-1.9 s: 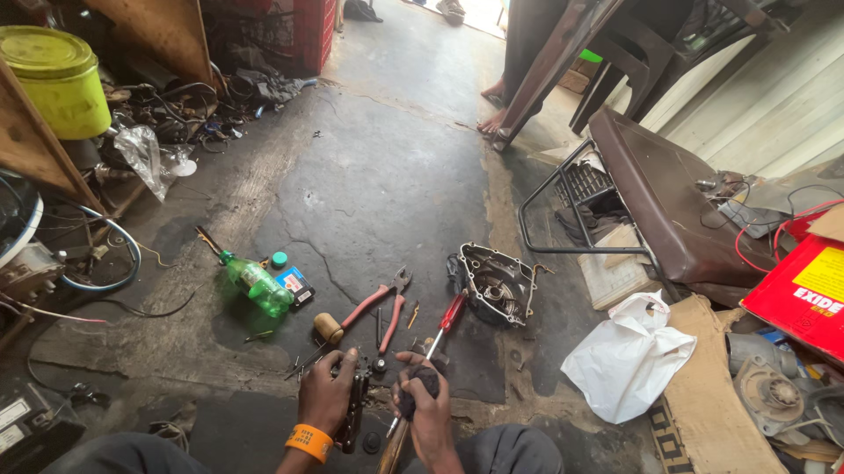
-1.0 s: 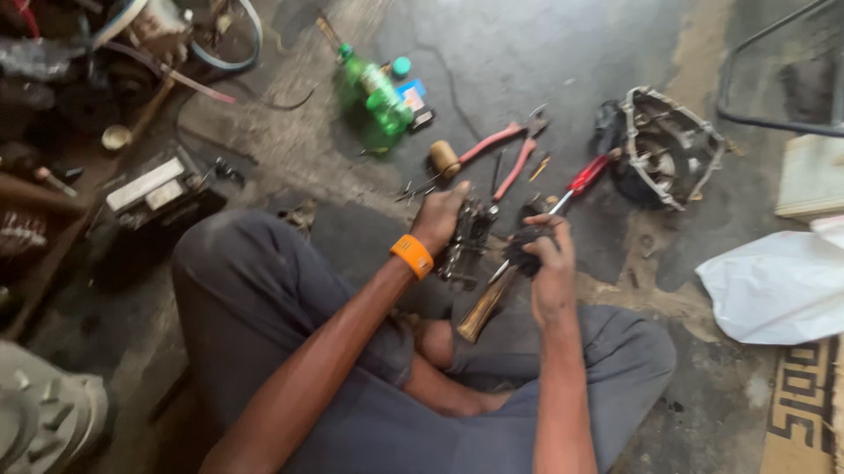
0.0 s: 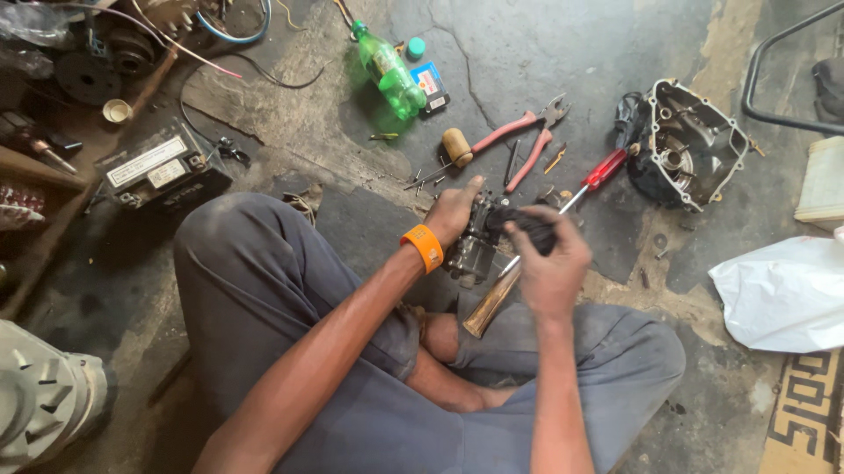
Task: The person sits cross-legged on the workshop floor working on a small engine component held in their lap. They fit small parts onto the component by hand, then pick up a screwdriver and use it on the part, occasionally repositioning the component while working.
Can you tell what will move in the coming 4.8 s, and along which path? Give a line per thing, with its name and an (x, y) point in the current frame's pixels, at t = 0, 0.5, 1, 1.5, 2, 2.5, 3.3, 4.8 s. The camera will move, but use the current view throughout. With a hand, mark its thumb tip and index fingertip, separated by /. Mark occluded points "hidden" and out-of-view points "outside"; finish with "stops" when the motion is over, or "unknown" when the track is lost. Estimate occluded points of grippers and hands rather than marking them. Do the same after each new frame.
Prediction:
black metal engine component: (475, 237) (458, 222) (461, 219) (468, 217) (464, 215) (478, 219) (455, 214) (483, 252)
black rag: (530, 230) (481, 240) (484, 241) (477, 252) (486, 234) (487, 247) (516, 215) (592, 239)
left hand: (477, 179)/(478, 210) (451, 180)/(445, 188) (454, 172)/(449, 183) (464, 174)/(458, 176) (457, 167)/(453, 180) (480, 178)/(470, 177) (447, 150)/(462, 159) (501, 193)/(507, 220)
right hand: (510, 227)/(525, 211) (466, 238)/(468, 227) (468, 237)/(468, 231) (474, 232)/(464, 226) (472, 228)/(477, 209) (490, 225)/(488, 211) (539, 220)/(535, 206) (522, 263)/(532, 209)

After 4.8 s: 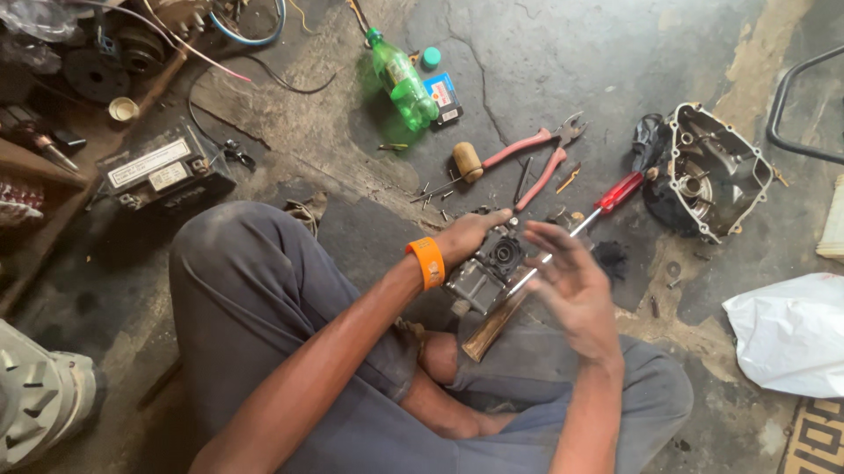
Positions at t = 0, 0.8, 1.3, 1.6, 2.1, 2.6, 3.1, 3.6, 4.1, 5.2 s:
black metal engine component: (488, 267) (504, 254) (487, 258) (497, 261) (494, 266) (492, 179) (505, 203) (501, 257) (499, 254) (496, 268)
black rag: (608, 259) (608, 259) (608, 259) (608, 259) (604, 263) (510, 238) (506, 257) hidden hidden hidden
left hand: (510, 208)/(515, 236) (498, 222)/(481, 218) (484, 219)/(470, 216) (499, 263)/(488, 234) (471, 264)/(489, 246) (482, 192)/(479, 150) (488, 214)/(492, 172) (477, 255)/(498, 235) (477, 265)/(489, 227) (469, 277)/(500, 231)
right hand: (527, 284)/(541, 229) (510, 274)/(524, 231) (503, 274)/(513, 234) (572, 253)/(581, 236) (586, 265)/(610, 249) (534, 253)/(536, 241) (515, 264)/(509, 243) (547, 252)/(546, 244) (540, 252)/(567, 241) (548, 247)/(563, 247)

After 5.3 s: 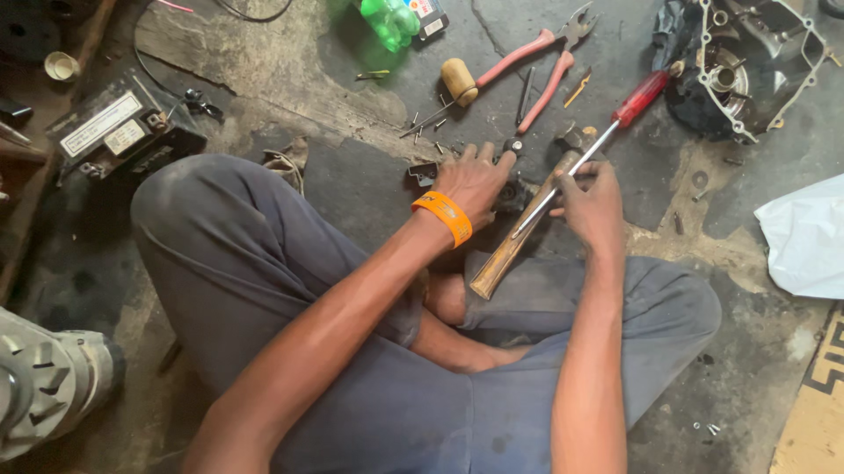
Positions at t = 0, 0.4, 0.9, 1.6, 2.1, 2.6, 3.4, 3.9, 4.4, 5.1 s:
wooden-handled hammer: (517, 234) (517, 234) (519, 233) (574, 245) (566, 275) stops
left hand: (483, 211)/(501, 162) (495, 203)/(506, 150) (470, 138)/(477, 125) (471, 149)/(478, 133) (481, 144)/(488, 129) (483, 146)/(492, 131) (487, 141)/(491, 133) (515, 150)/(512, 143) (514, 174)/(515, 155) (511, 175)/(512, 154)
right hand: (559, 171)/(576, 170) (561, 170)/(578, 168) (548, 177)/(578, 169) (587, 169)/(608, 155) (504, 237)/(505, 232) (489, 239)/(503, 231) (484, 253)/(494, 245) (535, 198)/(536, 182) (534, 190)/(534, 182) (544, 188)/(540, 170)

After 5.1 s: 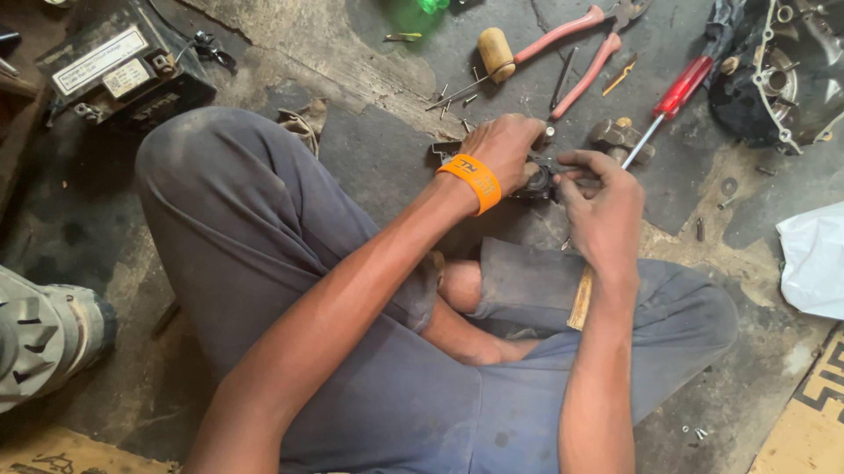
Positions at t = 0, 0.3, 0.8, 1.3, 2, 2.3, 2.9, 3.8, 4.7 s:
black metal engine component: (529, 183) (534, 184) (531, 183) (531, 186) (530, 178) (527, 179) (525, 181) (555, 186) (542, 179)
black rubber diaphragm disc: (545, 169) (544, 173) (540, 174) (537, 178) (531, 175) (526, 174) (526, 173) hidden (518, 179)
left hand: (530, 161)/(534, 140) (528, 167)/(536, 143) (534, 171)/(528, 149) (532, 173)/(525, 161) (517, 174)/(516, 159) (507, 169)/(509, 158) (511, 163)/(518, 154) (499, 190)/(499, 188) (498, 129)/(506, 126)
right hand: (565, 179)/(563, 159) (562, 181)/(565, 165) (554, 178)/(557, 167) (547, 182)/(553, 178) (527, 193)/(547, 172) (524, 187)/(544, 170) (534, 171)/(550, 167) (574, 162)/(583, 152) (528, 153)/(537, 126)

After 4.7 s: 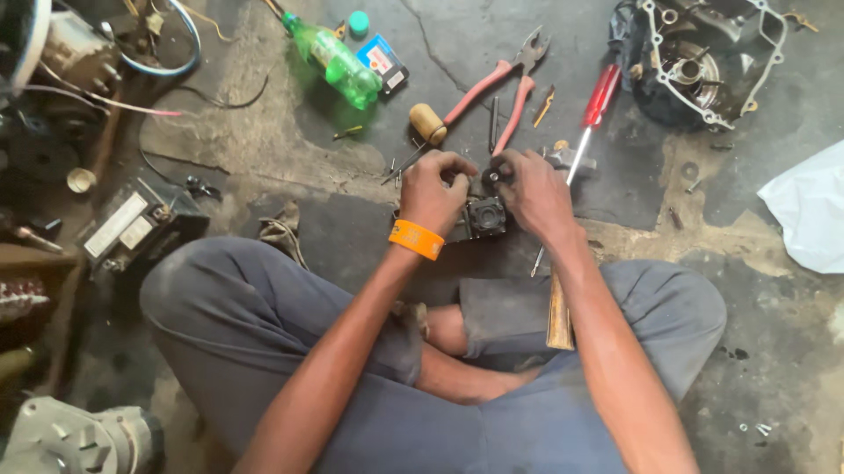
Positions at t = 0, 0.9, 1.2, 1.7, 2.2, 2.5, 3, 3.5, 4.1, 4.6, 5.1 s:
small black valve with silver center: (494, 176) (514, 166) (503, 178) (501, 178) (497, 191) (498, 211) (497, 212) (495, 207) (494, 202) (490, 180) (490, 180)
left hand: (462, 176)/(469, 171) (482, 172)/(478, 159) (492, 178)/(492, 170) (495, 184)/(493, 177) (489, 180)/(490, 176) (499, 211)/(495, 201) (500, 207)/(491, 199) (499, 206)/(492, 199) (491, 205)/(499, 194) (486, 181)/(490, 174) (489, 182)/(491, 171)
right hand: (500, 188)/(500, 162) (519, 173)/(523, 159) (508, 187)/(512, 168) (512, 187)/(513, 170) (512, 192)/(505, 183) (515, 209)/(512, 206) (507, 206)/(507, 204) (508, 180)/(501, 162) (504, 187)/(502, 165) (520, 191)/(512, 178) (512, 191)/(505, 168)

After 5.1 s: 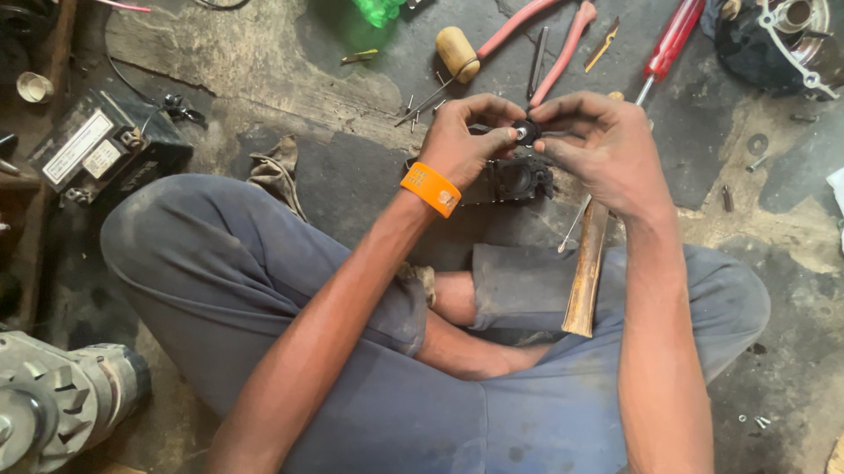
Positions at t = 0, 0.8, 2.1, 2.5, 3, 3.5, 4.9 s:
small black valve with silver center: (522, 133) (530, 141) (521, 179) stops
left hand: (517, 133)/(521, 120) (524, 138)/(521, 130) (512, 169)/(506, 158) (515, 170)/(508, 157) (521, 168)/(518, 155) (504, 181)/(518, 167) (518, 176)/(520, 155)
right hand: (543, 147)/(539, 118) (544, 141)/(532, 130) (540, 174)/(527, 152) (541, 178)/(531, 158) (569, 150)/(554, 137) (546, 143)/(534, 127) (547, 183)/(537, 161)

